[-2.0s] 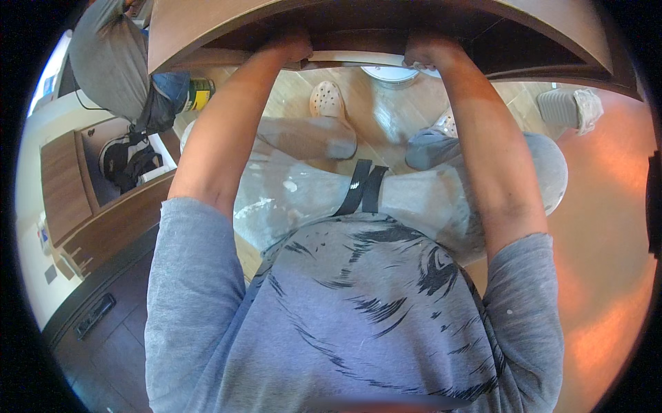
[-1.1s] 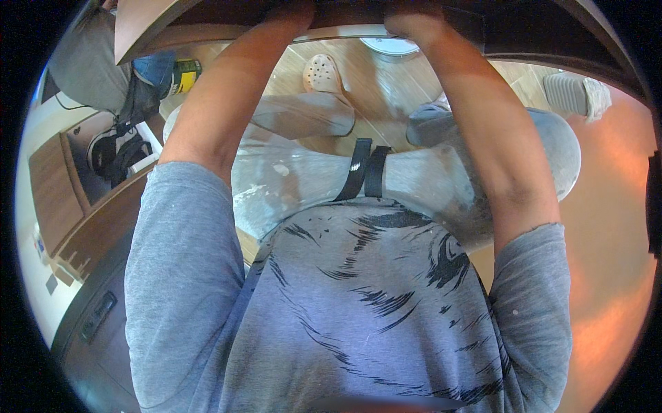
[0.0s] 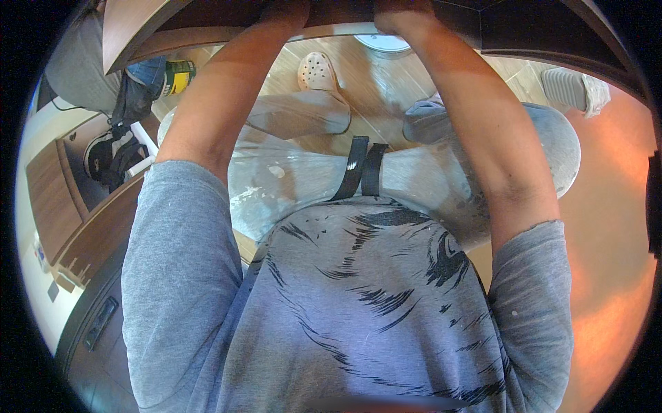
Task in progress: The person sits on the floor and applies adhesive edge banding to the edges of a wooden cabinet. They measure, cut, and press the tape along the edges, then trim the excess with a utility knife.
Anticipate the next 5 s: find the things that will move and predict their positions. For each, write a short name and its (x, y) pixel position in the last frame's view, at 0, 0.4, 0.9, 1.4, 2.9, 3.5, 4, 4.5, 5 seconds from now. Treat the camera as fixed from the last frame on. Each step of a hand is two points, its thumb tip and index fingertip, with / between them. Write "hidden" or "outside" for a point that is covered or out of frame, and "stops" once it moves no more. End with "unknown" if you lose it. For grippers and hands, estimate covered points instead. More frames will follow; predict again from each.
left hand: (293, 8)/(290, 8) (295, 2)/(291, 3) outside (300, 0)/(296, 3) (304, 9)/(302, 9) (309, 42)/(306, 39) (308, 71)/(296, 27) (311, 73)/(296, 44) (316, 68)/(301, 27)

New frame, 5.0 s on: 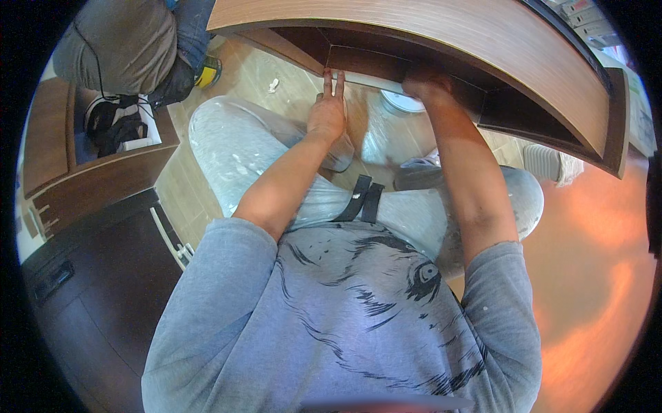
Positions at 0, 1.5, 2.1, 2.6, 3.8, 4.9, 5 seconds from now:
left hand: (339, 112)/(339, 73) (375, 117)/(393, 82) stops
right hand: (412, 78)/(414, 68) (445, 99)/(448, 91) (450, 98)/(453, 92) (452, 91)/(455, 84) (454, 90)/(456, 82) (450, 86)/(453, 78) (450, 86)/(453, 77)

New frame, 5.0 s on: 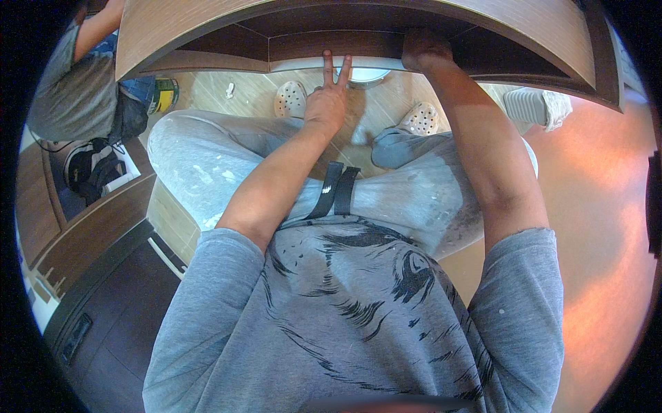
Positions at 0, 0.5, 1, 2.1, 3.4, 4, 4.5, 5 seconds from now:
roll of beige tape: hidden hidden hidden (421, 64) (416, 62) (375, 46) (419, 48) (420, 48)
left hand: (329, 100)/(346, 55) (370, 92)/(369, 59) (389, 96)/(400, 62) (387, 95)/(397, 59) (423, 75)/(408, 62) (375, 54)/(371, 36) (416, 59)/(414, 45) (422, 58)/(419, 46)
right hand: (406, 46)/(408, 37) (410, 48)/(413, 40) (401, 52)/(409, 27) (436, 62)/(429, 46) (402, 100)/(402, 71) (405, 100)/(404, 66) (415, 105)/(418, 67) (424, 104)/(428, 68)

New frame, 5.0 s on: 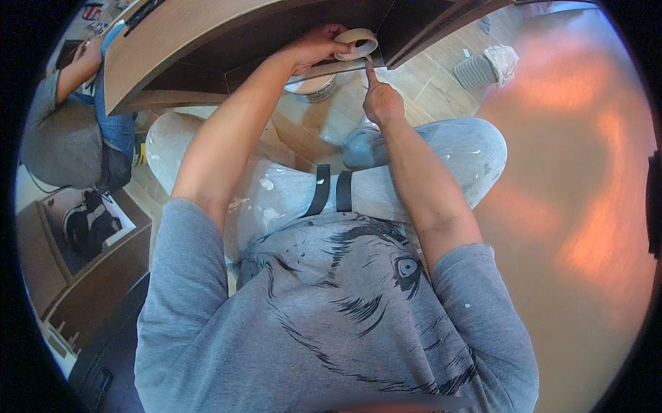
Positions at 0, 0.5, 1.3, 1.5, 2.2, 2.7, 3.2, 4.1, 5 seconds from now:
roll of beige tape: (355, 43) (370, 47) (370, 47) (370, 48) (370, 49) (370, 50) (370, 51) (370, 52) (337, 55)
left hand: (357, 51)/(354, 43) (369, 54)/(366, 43) (370, 54)/(367, 44) (370, 54)/(367, 45) (368, 59)/(366, 48) (368, 61)/(366, 50) (367, 62)/(367, 50) (366, 63)/(365, 52) (328, 67)/(318, 52)
right hand: (376, 95)/(371, 62) (384, 97)/(380, 62) (385, 97)/(381, 62) (385, 95)/(381, 62) (388, 96)/(382, 63) (389, 95)/(381, 63) (389, 95)/(380, 64) (389, 92)/(380, 65) (380, 93)/(378, 66)

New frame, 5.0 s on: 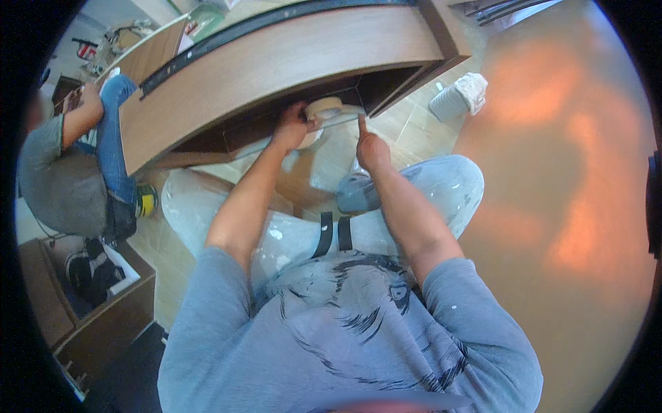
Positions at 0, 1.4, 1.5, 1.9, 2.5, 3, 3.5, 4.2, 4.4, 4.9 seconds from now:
roll of beige tape: (324, 108) (329, 113) (327, 112) (324, 109) (318, 115) (317, 123) (317, 121) stops
small black utility blade: hidden (361, 151) (361, 149) (354, 122) (358, 117) stops
left hand: (317, 121)/(307, 107) (325, 128)/(322, 116) (325, 128)/(322, 116) (321, 124)/(319, 111) (314, 131)/(311, 118) (312, 140)/(311, 129) (311, 137)/(309, 126) (306, 129)/(302, 120) stops
right hand: (366, 141)/(361, 115) (357, 154)/(352, 151) (356, 151)/(352, 147) (354, 130)/(353, 127) (359, 126)/(355, 121) stops

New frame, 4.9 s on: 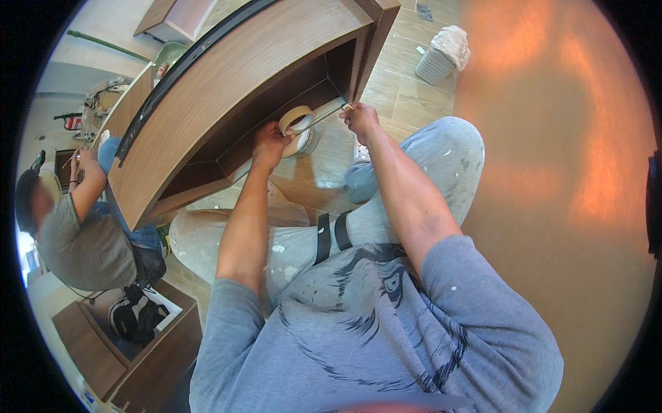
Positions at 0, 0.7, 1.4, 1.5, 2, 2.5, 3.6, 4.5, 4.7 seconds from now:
wooden drawer: (250, 101) (250, 101) (250, 101) (250, 101) (250, 101) (250, 101) (252, 103) (181, 69) (209, 71)
roll of beige tape: (297, 121) (271, 132) (266, 159) (268, 161) (267, 186) (263, 197) (206, 197) (74, 167) (38, 157)
small black utility blade: (345, 106) (339, 114) (348, 139) (344, 132) (343, 144) (372, 129) outside hidden hidden
left hand: (294, 135)/(289, 126) (274, 151)/(265, 143) (279, 166)/(275, 165) (280, 168)/(276, 169) (272, 166)/(273, 175) (263, 184)/(266, 183) (213, 166)/(207, 172) unknown
right hand: (348, 111)/(345, 107) (341, 126)/(344, 112) (353, 144)/(354, 129) (348, 142)/(353, 138) (337, 157)/(345, 163) (362, 150)/(352, 156) outside (340, 43)/(333, 50) (340, 63)/(335, 69)

